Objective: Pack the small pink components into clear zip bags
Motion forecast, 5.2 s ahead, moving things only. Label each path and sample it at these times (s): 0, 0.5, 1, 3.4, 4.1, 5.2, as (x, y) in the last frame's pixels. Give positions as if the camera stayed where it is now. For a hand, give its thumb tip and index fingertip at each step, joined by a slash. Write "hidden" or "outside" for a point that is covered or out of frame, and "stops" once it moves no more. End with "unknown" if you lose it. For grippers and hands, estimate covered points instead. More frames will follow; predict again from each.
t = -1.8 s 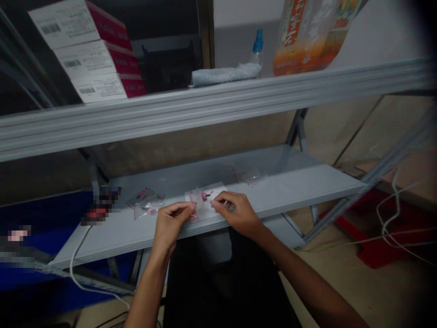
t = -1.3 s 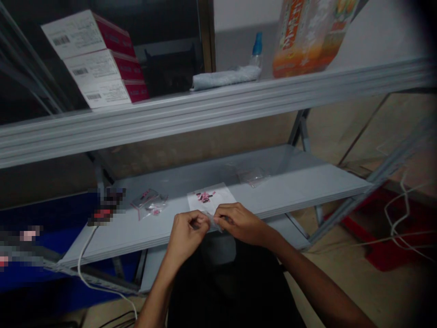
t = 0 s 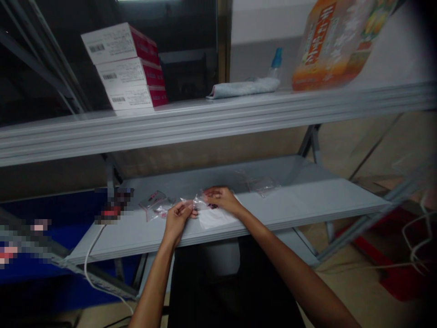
clear zip bag: (158, 210) (158, 210) (158, 210) (164, 202) (162, 201) (219, 223)
left hand: (194, 207)/(194, 204) (190, 204)/(187, 201) (192, 204)/(188, 196) (167, 212)/(170, 204) (167, 209)/(171, 204) (207, 228)/(217, 238)

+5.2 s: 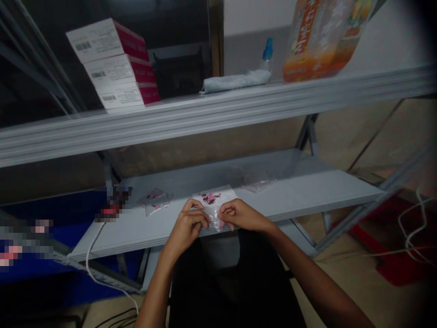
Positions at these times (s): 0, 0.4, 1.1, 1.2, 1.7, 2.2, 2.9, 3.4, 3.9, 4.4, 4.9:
clear zip bag: (214, 217) (215, 220) (217, 216) (216, 218) (199, 194) (194, 196) (199, 192) (205, 190) (207, 188) (217, 178) (249, 185)
left hand: (203, 222)/(212, 231) (214, 222)/(216, 223) (213, 222)/(214, 228) (213, 219)/(213, 225) (193, 204)/(194, 196) (186, 201)/(183, 198) (187, 197)/(186, 191) (198, 207)/(199, 198) (201, 207)/(202, 196) (190, 206)/(192, 196) (166, 206)/(165, 199)
right hand: (218, 218)/(220, 224) (215, 218)/(220, 221) (224, 219)/(231, 225) (224, 216)/(230, 220) (209, 189)/(208, 189) (201, 192)/(202, 186) (211, 193)/(210, 192) (214, 196)/(214, 196) (214, 196)/(214, 196) (219, 188)/(221, 187) (240, 185)/(243, 186)

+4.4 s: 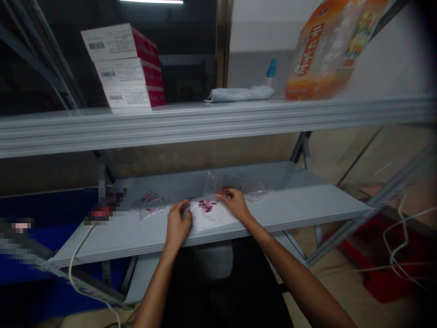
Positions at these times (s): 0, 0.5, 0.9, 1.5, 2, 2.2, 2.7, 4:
clear zip bag: (215, 185) (247, 194) (253, 192) stops
clear zip bag: (150, 206) (155, 202) (195, 212) (211, 213) (214, 235) (213, 234) (215, 230) (188, 204)
left hand: (187, 211)/(189, 201) (161, 210)/(161, 203) (182, 209)/(175, 193) (198, 214)/(195, 207) (215, 228)/(215, 242) (211, 232)/(210, 248) (208, 238)/(206, 254) (180, 205)/(178, 201)
right hand: (217, 195)/(219, 194) (240, 193)/(242, 194) (210, 219)/(206, 222) (220, 218)/(219, 224) (218, 234)/(221, 246) (217, 235)/(221, 244) (221, 225)/(216, 226) (197, 201)/(195, 195)

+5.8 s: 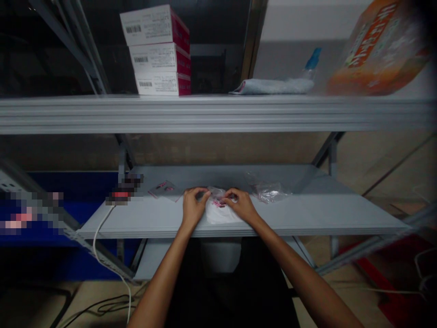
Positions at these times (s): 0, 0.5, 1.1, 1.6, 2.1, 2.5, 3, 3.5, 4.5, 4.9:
clear zip bag: (216, 195) (216, 192) (215, 193) (233, 178) (270, 189) stops
clear zip bag: (166, 190) (166, 190) (166, 190) (166, 190) (186, 193) (232, 216) (238, 224) (243, 227) (220, 200) (209, 196)
left hand: (210, 193)/(209, 191) (210, 186)/(211, 187) (207, 199)/(208, 191) (182, 200)/(184, 191) (192, 196)/(194, 191) (236, 218)/(235, 211) (242, 223)/(240, 213) (244, 229)/(250, 237) (215, 205)/(214, 199) (204, 198)/(201, 195)
right hand: (223, 199)/(223, 199) (223, 198)/(222, 196) (224, 198)/(224, 198) (236, 186)/(237, 188) (251, 197)/(247, 210) (242, 218)/(236, 221) (243, 220)/(241, 226) (243, 223)/(242, 231) (233, 196)/(229, 197) (218, 193)/(220, 193)

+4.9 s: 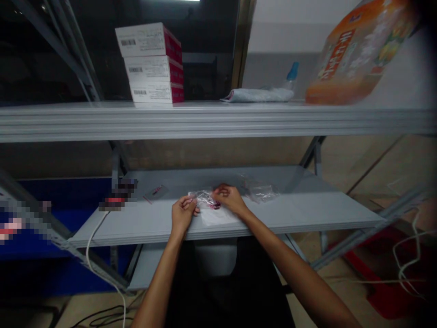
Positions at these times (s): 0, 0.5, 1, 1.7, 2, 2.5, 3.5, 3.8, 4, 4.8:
clear zip bag: (204, 199) (203, 194) (213, 193) (250, 188) (257, 189) (264, 190) hidden hidden hidden hidden
clear zip bag: (156, 193) (156, 193) (156, 193) (156, 193) (163, 194) (165, 197) (237, 232) (237, 239) (235, 242) (229, 231)
left hand: (199, 201)/(196, 198) (199, 197)/(196, 188) unknown
right hand: (213, 195)/(214, 195) (215, 195)/(214, 196) (221, 201)/(220, 203) (248, 191)/(253, 191) (248, 197)/(253, 200) (232, 214)/(238, 215) (236, 225)/(238, 234) (239, 232)/(241, 238) (245, 235)/(247, 238) (232, 231)/(231, 227)

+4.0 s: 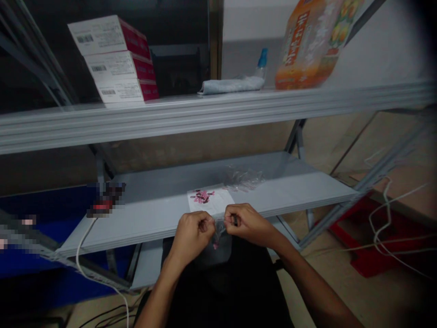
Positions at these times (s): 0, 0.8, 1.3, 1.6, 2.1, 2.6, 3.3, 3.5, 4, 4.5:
clear zip bag: (218, 231) (212, 222) (201, 201) (191, 191) (192, 189) (202, 188) (208, 185) (213, 178) (244, 177) (240, 180)
left hand: (213, 224)/(215, 232) (210, 220)/(212, 228) (192, 200)/(189, 193) (190, 197)/(188, 198) (187, 192)/(185, 190) (191, 193)/(192, 190) (196, 197)/(198, 190) (190, 190)/(195, 181) (188, 195)/(196, 186) (183, 197)/(187, 187)
right hand: (229, 224)/(230, 226) (216, 222)/(215, 219) (215, 202)/(206, 204) (202, 187)/(198, 192) (202, 190)/(202, 184) (210, 193)/(210, 192) (211, 193)/(213, 194) (214, 186)/(215, 189) (237, 181)/(243, 178) (243, 186)/(242, 182)

